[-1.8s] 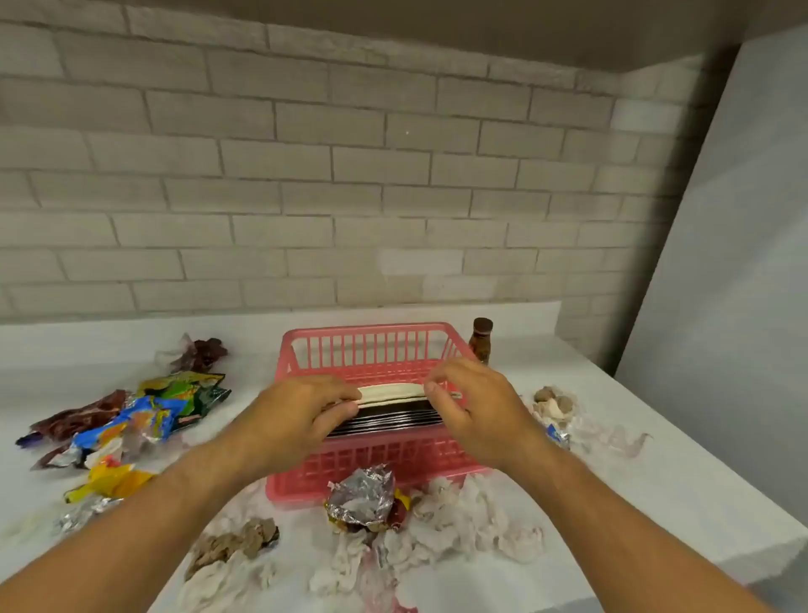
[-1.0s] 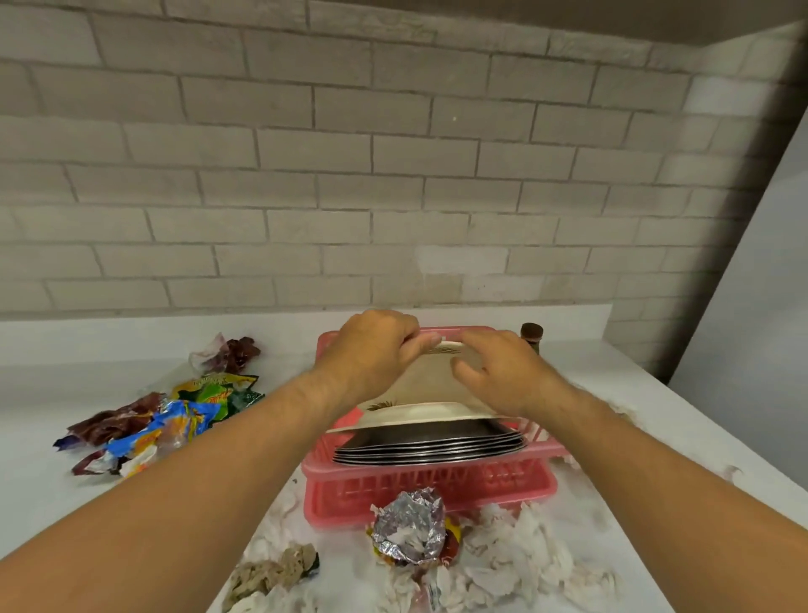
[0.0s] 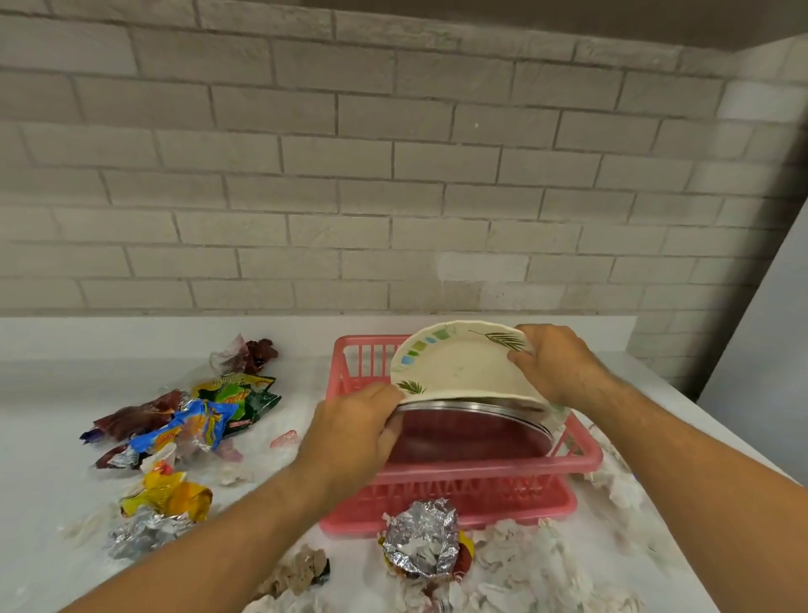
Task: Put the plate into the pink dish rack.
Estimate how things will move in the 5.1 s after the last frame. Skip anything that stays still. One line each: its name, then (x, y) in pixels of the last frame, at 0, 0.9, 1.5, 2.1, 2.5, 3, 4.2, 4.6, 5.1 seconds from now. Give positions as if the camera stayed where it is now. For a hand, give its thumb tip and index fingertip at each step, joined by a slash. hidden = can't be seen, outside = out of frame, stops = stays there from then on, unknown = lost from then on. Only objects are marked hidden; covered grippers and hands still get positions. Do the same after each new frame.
cream plate with leaf pattern: (465, 364) (490, 383) (504, 336) (522, 379) (540, 382) (514, 354) stops
cream plate with leaf pattern: (465, 396) (385, 387) (387, 394) (396, 403) (393, 393) (398, 377) (493, 360) (493, 375) (485, 374)
steel plate: (417, 430) (367, 401) (366, 420) (374, 423) (374, 413) (377, 410) (372, 386) (377, 389) (381, 388)
steel plate: (473, 432) (355, 407) (343, 425) (349, 433) (346, 423) (350, 426) (346, 413) stops
left hand: (399, 418)/(403, 406) (329, 345)/(365, 328) (362, 322)/(361, 308) (388, 333)/(379, 302) (374, 319)/(379, 304) (387, 318)/(391, 305) (358, 320)/(372, 309) (362, 318)/(381, 312) (367, 317)/(374, 300)
right hand: (512, 348)/(509, 351) (530, 351)/(524, 354) (550, 320)/(531, 305) (552, 375)/(543, 336) (567, 376)/(572, 339) (394, 384)/(409, 343) (531, 353)/(526, 307) (527, 376)/(529, 331) (500, 357)/(528, 302)

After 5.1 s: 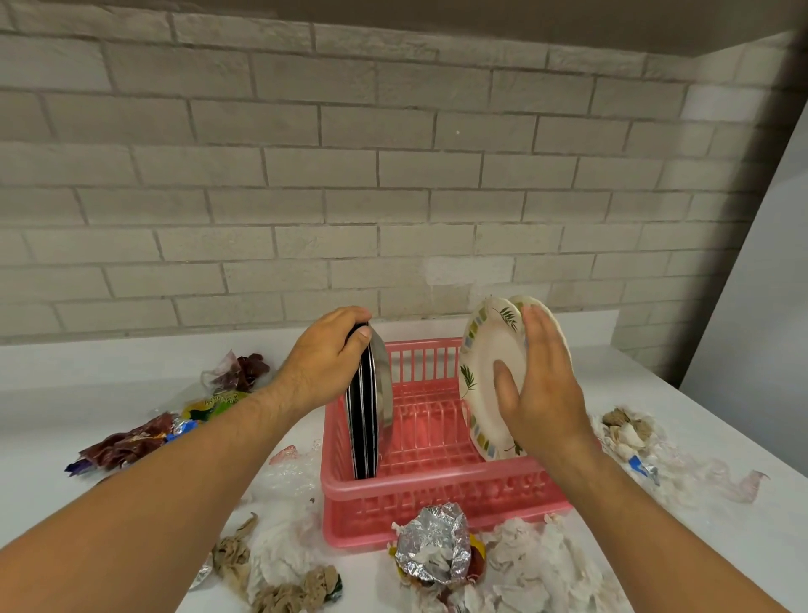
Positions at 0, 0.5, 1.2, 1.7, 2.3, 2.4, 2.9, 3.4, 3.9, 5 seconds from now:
cream plate with leaf pattern: (492, 377) (478, 361) stops
steel plate: (383, 397) (376, 392) (394, 364) (394, 359) (462, 355) (462, 370) (464, 387) (447, 385) (458, 324) (458, 324)
steel plate: (372, 411) (367, 413) (373, 408) (368, 408) (378, 400) (379, 401) (378, 400) (378, 397) (379, 384) (419, 362)
left hand: (365, 326)/(370, 310) (364, 327)/(366, 313) (366, 329)/(367, 312) (356, 325)/(362, 310) (365, 327)/(368, 315) (365, 328)/(368, 315) (358, 329)/(367, 315) (361, 329)/(366, 315) (353, 329)/(366, 311) (350, 331)/(353, 310)
right hand: (500, 358)/(523, 304) (373, 378)/(366, 367) (404, 332)/(402, 319) (410, 319)/(408, 310) (495, 317)/(488, 314) (492, 334)/(487, 328) (492, 380)/(495, 365) (449, 357)/(450, 337) (373, 393)/(372, 369) (442, 337)/(440, 324)

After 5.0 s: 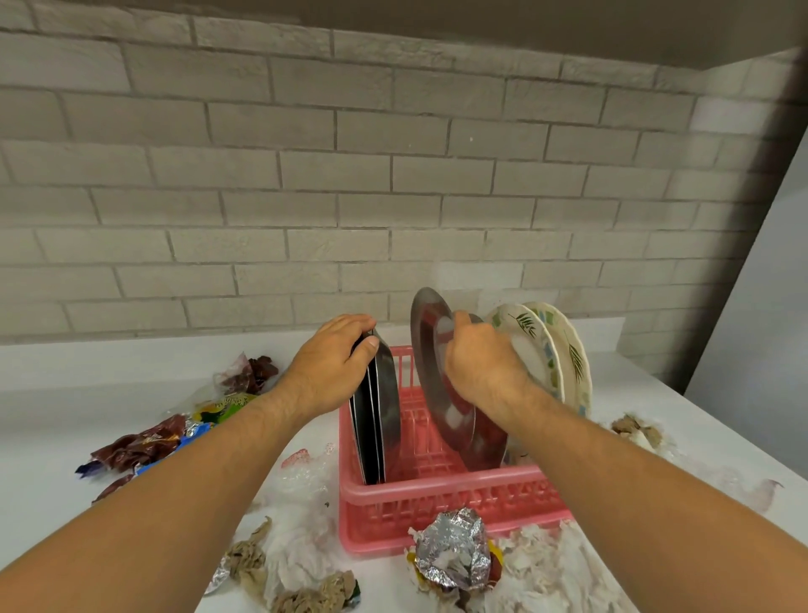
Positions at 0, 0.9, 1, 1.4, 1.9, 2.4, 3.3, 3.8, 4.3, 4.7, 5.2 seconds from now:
steel plate: (438, 367) (439, 393) (436, 392) (439, 343) stops
steel plate: (389, 404) (389, 402) (389, 403) (384, 381) (395, 378) (411, 346) (419, 387) (425, 394) (425, 399) (432, 436) (432, 436)
steel plate: (377, 415) (378, 414) (378, 413) (376, 416) (376, 409) (380, 400) (382, 402) (383, 401) (383, 402) (378, 387) (375, 380)
left hand: (371, 335)/(372, 314) (373, 335)/(374, 316) (373, 336)/(374, 317) (366, 334)/(375, 315) (368, 337)/(361, 312) (370, 336)/(364, 311) (371, 337)/(363, 312) (370, 335)/(363, 312) (368, 335)/(366, 312) (358, 331)/(367, 313) (354, 331)/(347, 359)
right hand: (462, 343)/(459, 329) (447, 373)/(451, 321) (432, 374)/(438, 322) (379, 385)/(382, 373) (414, 356)/(407, 308) (438, 316)/(422, 257) (451, 398)/(440, 328) (451, 397)/(443, 328) (425, 360)/(434, 337) (371, 382)/(380, 378) (397, 353)/(389, 326)

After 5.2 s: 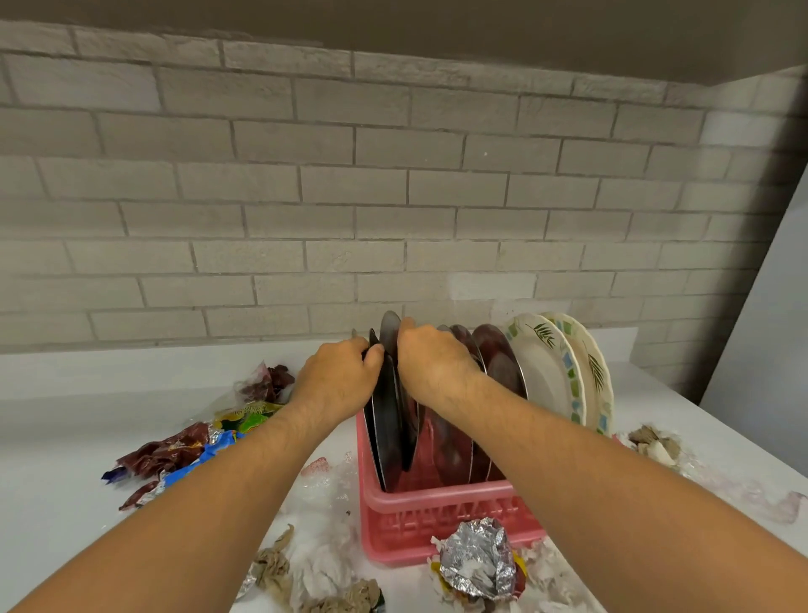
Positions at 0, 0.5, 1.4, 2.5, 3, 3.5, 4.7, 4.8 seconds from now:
steel plate: (399, 389) (427, 356) (437, 412) (454, 450) stops
steel plate: (385, 420) (385, 391) (387, 375) (367, 353) (402, 359) (418, 417) (428, 417) (429, 417)
steel plate: (377, 427) (378, 396) (379, 380) (356, 353) (348, 350) (358, 344) (406, 400) (406, 403)
left hand: (378, 342)/(370, 369) (370, 311)/(369, 337) (370, 290)/(369, 325) (347, 257)/(337, 308) (347, 282)/(350, 291) (342, 289)/(353, 291) (401, 335)/(411, 339) (405, 342)/(413, 350)
right hand: (419, 363)/(411, 336) (448, 320)/(434, 294) (442, 359)/(437, 338) (369, 410)/(373, 339) (420, 319)/(405, 253) (407, 361)/(400, 303) (427, 360)/(424, 355) (429, 360)/(427, 356)

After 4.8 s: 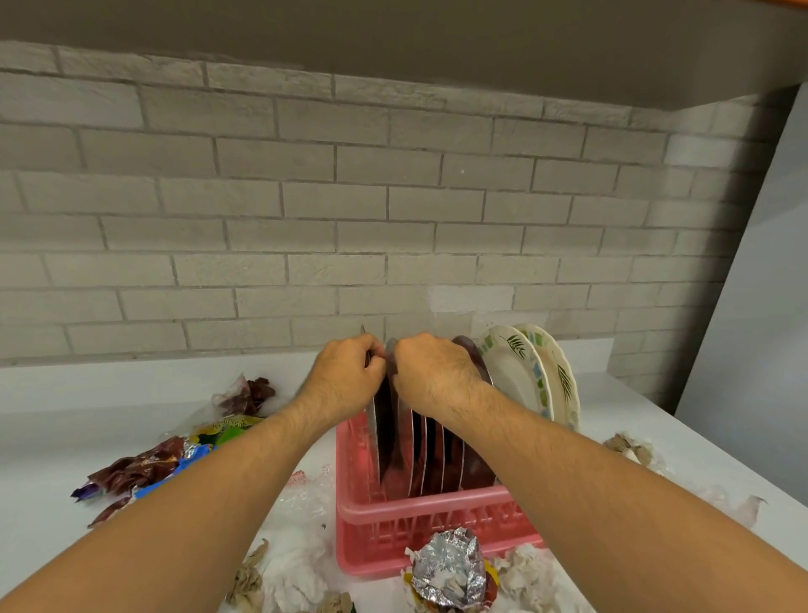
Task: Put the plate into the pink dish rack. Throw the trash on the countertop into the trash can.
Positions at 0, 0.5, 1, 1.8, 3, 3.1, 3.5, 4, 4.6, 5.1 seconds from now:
steel plate: (380, 413) (381, 430) (383, 431) (383, 425) (391, 420) stops
small brown bottle: hidden hidden hidden hidden (539, 388) (539, 388) (539, 388) (539, 388) (539, 384) (576, 377)
left hand: (378, 353)/(387, 361) (382, 365)/(392, 371) (379, 354)/(380, 330) (380, 354)/(383, 338) (605, 466)/(609, 461) (618, 485)/(626, 478) (732, 502)/(708, 486) (694, 417)/(645, 391) (576, 371)/(538, 367) (601, 353)/(593, 343)
right hand: (402, 371)/(401, 367) (405, 370)/(403, 369) (398, 383)/(402, 369) (399, 401)/(405, 365) (675, 514)/(658, 501) (697, 551)/(698, 548) (771, 542)/(745, 522) outside/(794, 438) (721, 414)/(704, 404) (661, 447)/(637, 419)

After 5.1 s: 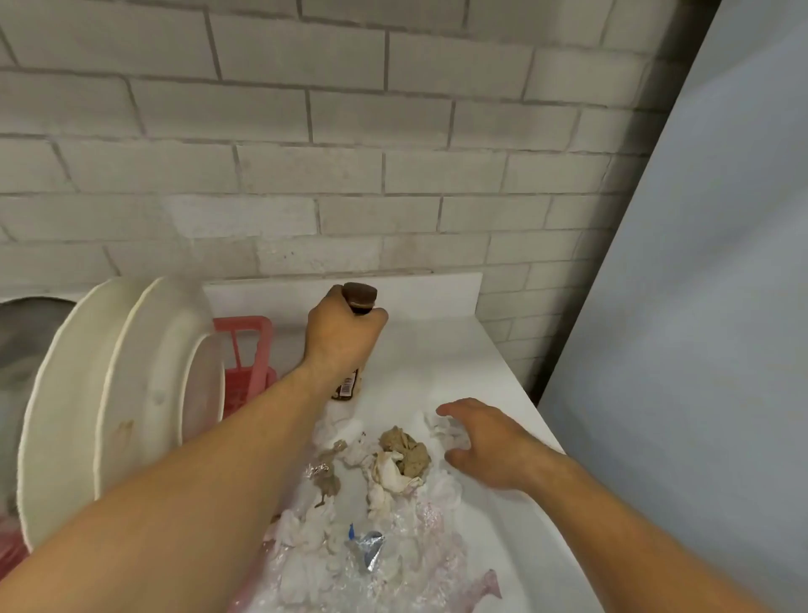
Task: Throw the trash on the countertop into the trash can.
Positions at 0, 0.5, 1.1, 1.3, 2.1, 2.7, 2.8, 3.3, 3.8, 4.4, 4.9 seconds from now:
small brown bottle: (350, 344) (334, 360) (318, 363) (316, 354) (315, 378) outside outside hidden outside outside hidden
crumpled brown paper: (405, 450) (405, 450) (413, 448) (428, 416) (475, 410) (443, 554) (408, 597) outside hidden hidden outside
small white tissue scrap: (442, 426) (453, 424) hidden hidden hidden hidden hidden hidden hidden hidden outside
left hand: (376, 311)/(368, 295) (373, 324)/(364, 309) (362, 326)/(347, 305) (360, 316)/(345, 297) (369, 331)/(349, 310) outside outside unknown
right hand: (446, 447)/(436, 402) (448, 422)/(453, 426) (414, 455)/(431, 454) (437, 419)/(445, 419) (431, 415)/(474, 422) outside/(398, 589) outside unknown

